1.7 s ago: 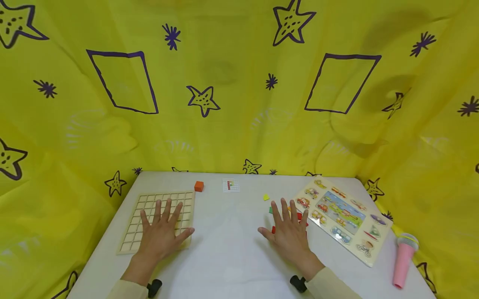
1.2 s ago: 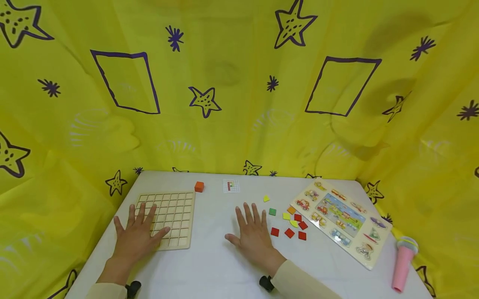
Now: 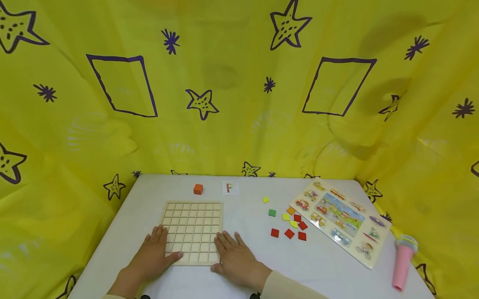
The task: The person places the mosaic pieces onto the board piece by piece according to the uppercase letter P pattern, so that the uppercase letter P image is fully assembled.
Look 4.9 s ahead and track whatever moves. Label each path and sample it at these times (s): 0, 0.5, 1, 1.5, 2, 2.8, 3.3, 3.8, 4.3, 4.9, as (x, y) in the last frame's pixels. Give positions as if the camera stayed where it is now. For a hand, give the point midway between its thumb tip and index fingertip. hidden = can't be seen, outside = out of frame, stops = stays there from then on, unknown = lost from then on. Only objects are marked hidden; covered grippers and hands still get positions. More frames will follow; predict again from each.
wooden grid board: (192, 233) (222, 237) (231, 239) stops
left hand: (177, 242) (209, 247) (212, 248) (204, 239) (205, 244) (204, 240) (205, 240) unknown
right hand: (215, 254) (249, 258) (259, 264) (261, 265) (263, 267) (296, 222) (298, 224) stops

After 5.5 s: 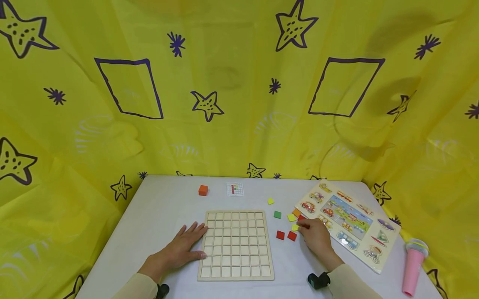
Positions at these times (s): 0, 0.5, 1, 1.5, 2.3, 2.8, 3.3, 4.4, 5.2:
yellow square tile: (295, 228) (297, 227) (299, 227) (297, 228) (297, 225) (287, 211) (258, 206) (245, 221) (243, 223)
right hand: (302, 228) (300, 228) (301, 229) (301, 230) (301, 227) (290, 213) (261, 208) (247, 223) (246, 224)

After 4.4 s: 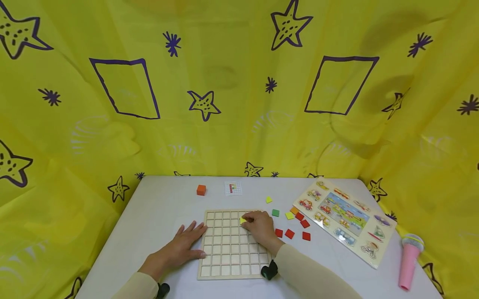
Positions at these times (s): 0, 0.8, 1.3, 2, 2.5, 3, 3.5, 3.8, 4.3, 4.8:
right hand: (245, 222) (245, 223) (246, 220) (273, 208) (299, 209) (296, 216) (295, 216) (294, 217) (294, 219) (292, 212)

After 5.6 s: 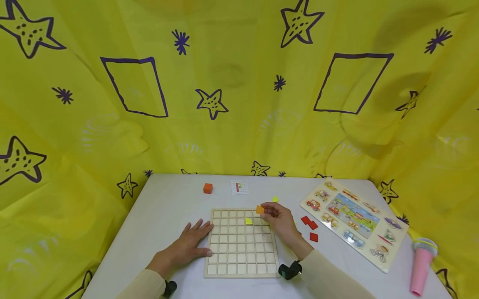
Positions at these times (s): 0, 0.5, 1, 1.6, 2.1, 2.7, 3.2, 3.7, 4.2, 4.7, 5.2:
orange square tile: (260, 209) (246, 212) (244, 214) (241, 219) stops
right hand: (264, 211) (250, 213) (248, 216) (246, 221) (245, 222) (245, 222) (245, 220) (249, 215) (270, 211) (296, 215) (317, 227)

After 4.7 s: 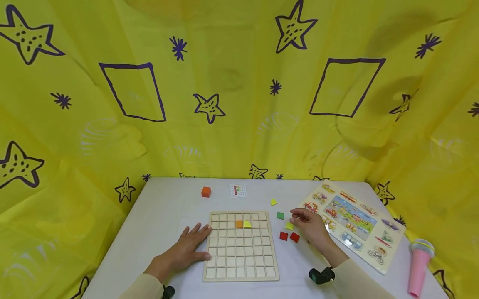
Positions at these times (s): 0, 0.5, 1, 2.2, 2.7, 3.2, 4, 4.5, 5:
red square tile: (312, 239) (312, 239) (312, 239) (310, 231) (296, 222) (271, 214) (248, 211) (237, 213) (232, 217)
right hand: (294, 217) (315, 229) (315, 240) (314, 233) (300, 225) (277, 216) (253, 213) (241, 215) (237, 219)

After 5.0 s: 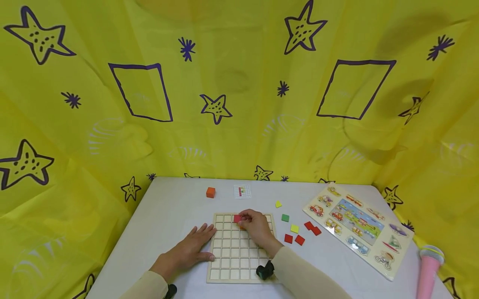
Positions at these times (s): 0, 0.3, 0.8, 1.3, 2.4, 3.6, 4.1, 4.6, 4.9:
right hand: (241, 220) (240, 222) (239, 226) (239, 226) (241, 222) (287, 227) (303, 237) (304, 240) (305, 240)

